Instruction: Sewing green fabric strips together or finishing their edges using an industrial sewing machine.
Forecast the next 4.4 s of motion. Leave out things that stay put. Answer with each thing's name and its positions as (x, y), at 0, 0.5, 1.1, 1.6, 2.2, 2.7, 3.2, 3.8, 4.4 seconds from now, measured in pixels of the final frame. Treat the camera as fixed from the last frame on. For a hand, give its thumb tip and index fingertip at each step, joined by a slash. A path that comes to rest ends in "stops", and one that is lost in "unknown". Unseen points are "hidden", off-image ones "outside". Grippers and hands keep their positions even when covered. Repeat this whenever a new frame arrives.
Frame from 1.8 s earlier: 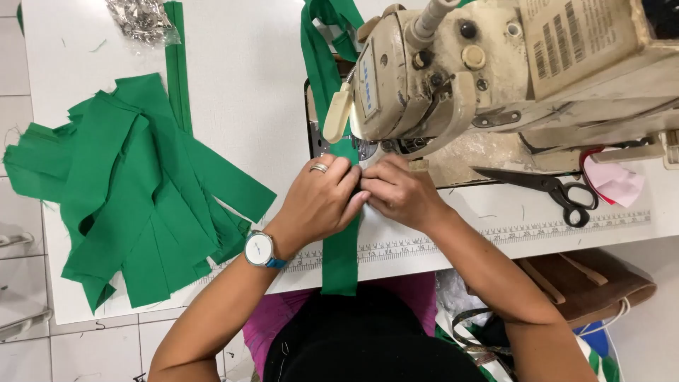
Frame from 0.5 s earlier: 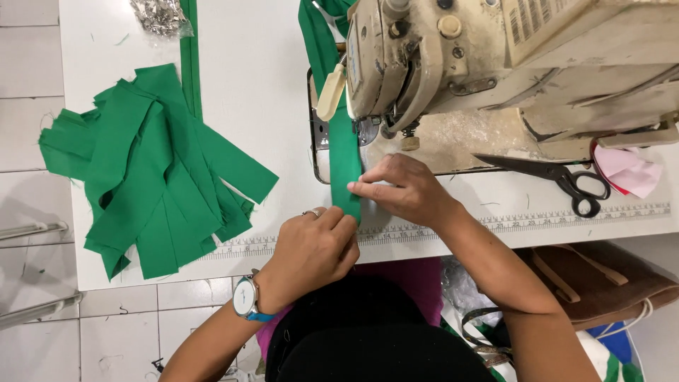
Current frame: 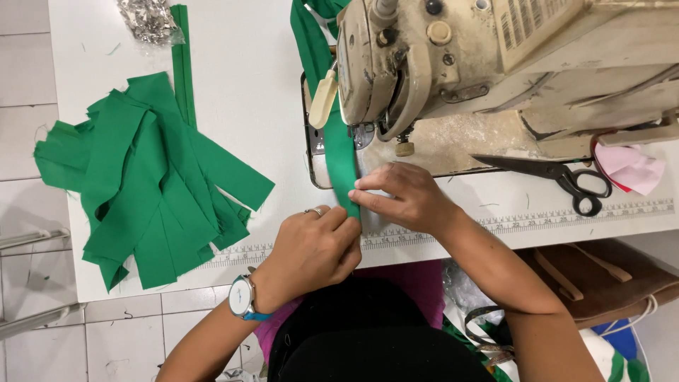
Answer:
green fabric strip: (343, 175) (342, 158) (337, 136) (331, 146) (331, 144) (336, 142) (336, 142) (336, 131) (337, 112)
left hand: (361, 238)/(349, 238) (364, 210)/(355, 177) (359, 203)/(354, 190) (335, 211)/(342, 208) (327, 205)/(312, 192) (345, 223)/(355, 212) (345, 233)/(355, 213) (339, 213)/(353, 186) (334, 176)/(346, 149)
right hand: (360, 197)/(351, 197) (357, 195)/(364, 197) (352, 164)/(347, 161) (358, 167)/(343, 163) (331, 200)/(330, 199) (350, 219)/(354, 224) (353, 218)/(357, 220) (362, 197)/(361, 188) (363, 168)/(352, 146)

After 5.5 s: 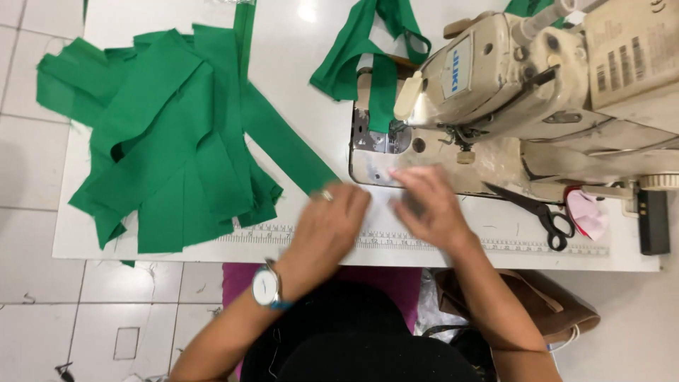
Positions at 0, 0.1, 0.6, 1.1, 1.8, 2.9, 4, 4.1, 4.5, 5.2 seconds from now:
green fabric strip: (282, 143) (355, 209) (348, 223) (391, 211) (434, 227) (382, 208) (393, 198) (394, 199) (392, 202) (404, 192)
left hand: (350, 202)/(359, 201) (384, 246)/(389, 241) (286, 181)/(285, 179) (318, 190)/(327, 183) (416, 211)/(430, 205) (387, 166)/(380, 168) (403, 151)/(406, 139) (404, 153)/(406, 141) (400, 174)/(397, 167) (412, 199)/(402, 197)
right hand: (389, 203)/(388, 178) (376, 239)/(370, 220) (410, 240)/(402, 217) (462, 229)/(464, 203) (441, 222)/(444, 203) (385, 214)/(387, 198) (440, 153)/(414, 133) (443, 152)/(416, 135) (433, 160)/(417, 147) (416, 185)/(412, 188)

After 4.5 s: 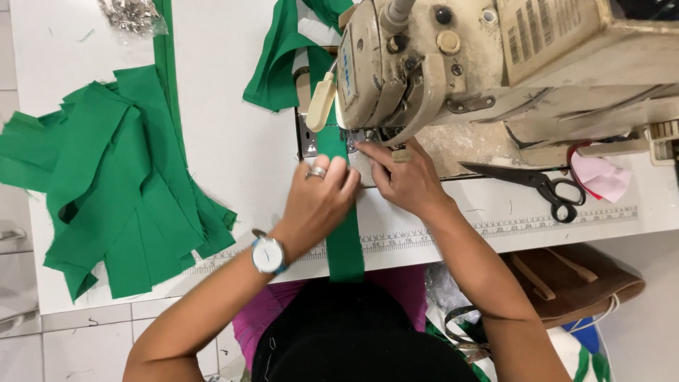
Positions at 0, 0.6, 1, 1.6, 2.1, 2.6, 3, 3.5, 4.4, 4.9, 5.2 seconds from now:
green fabric strip: (343, 212) (340, 206) (335, 203) (335, 175) (327, 171) (327, 171) (332, 169) (333, 173) (339, 162) stops
left hand: (351, 178)/(347, 172) (355, 208)/(344, 209) (364, 220)/(354, 182) (357, 181)/(344, 150) (415, 369)/(395, 353) (406, 363)/(422, 347) (339, 246)/(342, 243) (338, 242)/(341, 243) (350, 248)/(366, 222) (350, 258)/(359, 218) (345, 260)/(359, 220)
right hand: (378, 160)/(357, 150) (355, 194)/(354, 197) (350, 216)/(359, 205) (348, 174)/(346, 168) (393, 299)/(337, 301) (433, 282)/(350, 283) (396, 234)/(384, 211) (344, 241)/(338, 242) (346, 249)/(358, 245) (350, 255)/(356, 251) (352, 254)/(357, 251)

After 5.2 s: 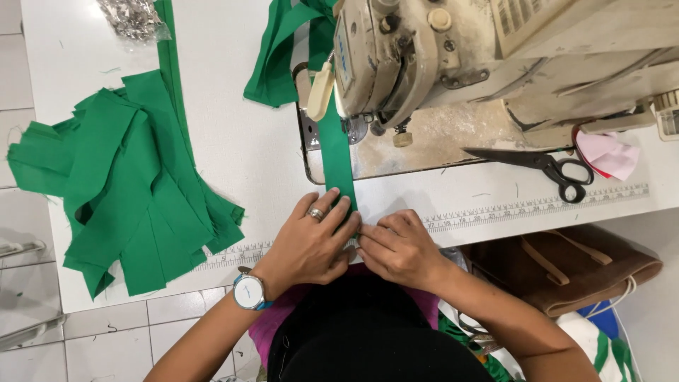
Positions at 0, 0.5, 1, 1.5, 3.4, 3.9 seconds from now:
green fabric strip: (335, 152) (335, 136) (330, 122) (326, 95) (317, 93) (317, 93)
left hand: (349, 254)/(361, 213) (351, 231)/(361, 191) (350, 209)/(355, 168) (347, 178)/(337, 152) (91, 216)/(91, 212) (178, 163)/(173, 157)
right hand: (354, 246)/(360, 242) (357, 216)/(356, 211) (359, 191)/(359, 183) (357, 165)/(348, 148) unknown

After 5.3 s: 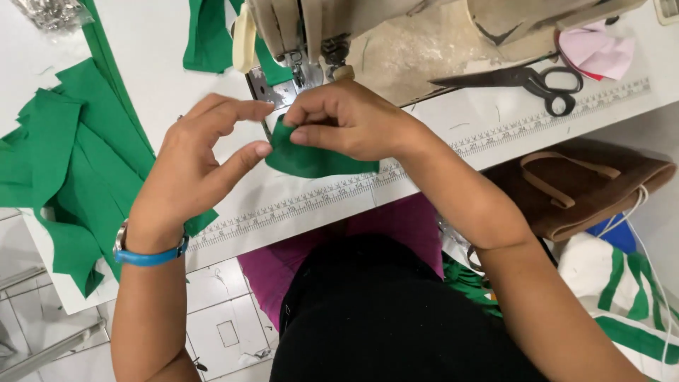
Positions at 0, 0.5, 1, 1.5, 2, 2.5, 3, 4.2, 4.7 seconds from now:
green fabric strip: (313, 157) (284, 158) (306, 178) (301, 187) (288, 189) (314, 208) (299, 167) (296, 151) (296, 153)
left hand: (269, 145)/(272, 111) (253, 148)/(242, 149) (281, 206)/(272, 203) (278, 199)/(278, 191) (267, 187)/(271, 173) (278, 198)/(283, 192) (297, 128)/(296, 108) (297, 102)/(298, 90) (296, 96)/(296, 86)
right hand: (293, 136)/(290, 139) (315, 165)/(313, 156) (365, 183)/(359, 155) (291, 186)/(279, 176) (311, 181)/(304, 165) (318, 204)/(310, 197) (309, 168)/(306, 150) (328, 83)/(302, 79) (329, 75)/(324, 79)

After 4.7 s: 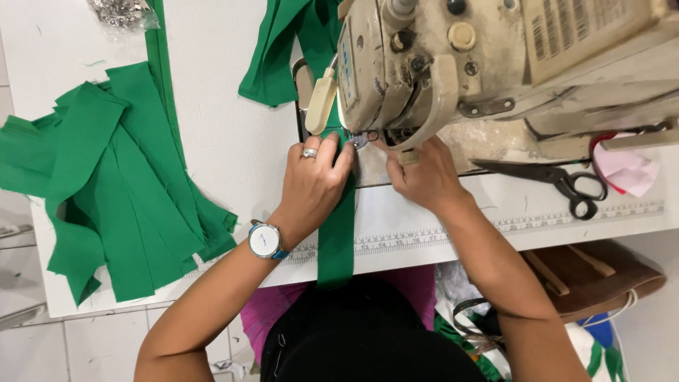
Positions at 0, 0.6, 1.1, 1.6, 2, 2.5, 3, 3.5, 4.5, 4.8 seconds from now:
green fabric strip: (338, 212) (337, 215) (339, 202) (342, 203) (343, 202) (344, 187) (344, 176) (343, 176) (338, 191) (342, 186)
left hand: (347, 151)/(350, 143) (346, 152)/(351, 144) (355, 210)/(344, 209) (357, 207)/(347, 213) (364, 206)/(359, 174) (359, 178)/(354, 146) (351, 252)/(355, 266) (322, 277)/(332, 264) (325, 273)/(341, 272) (353, 257)/(355, 231)
right hand: (389, 146)/(381, 145) (401, 154)/(368, 143) (386, 157)/(364, 150) (362, 188)/(352, 184) (354, 194)/(363, 194) (353, 168)/(355, 175) (356, 174)/(352, 167) (369, 180)/(349, 164) (337, 243)/(331, 246) (358, 262)/(358, 261)

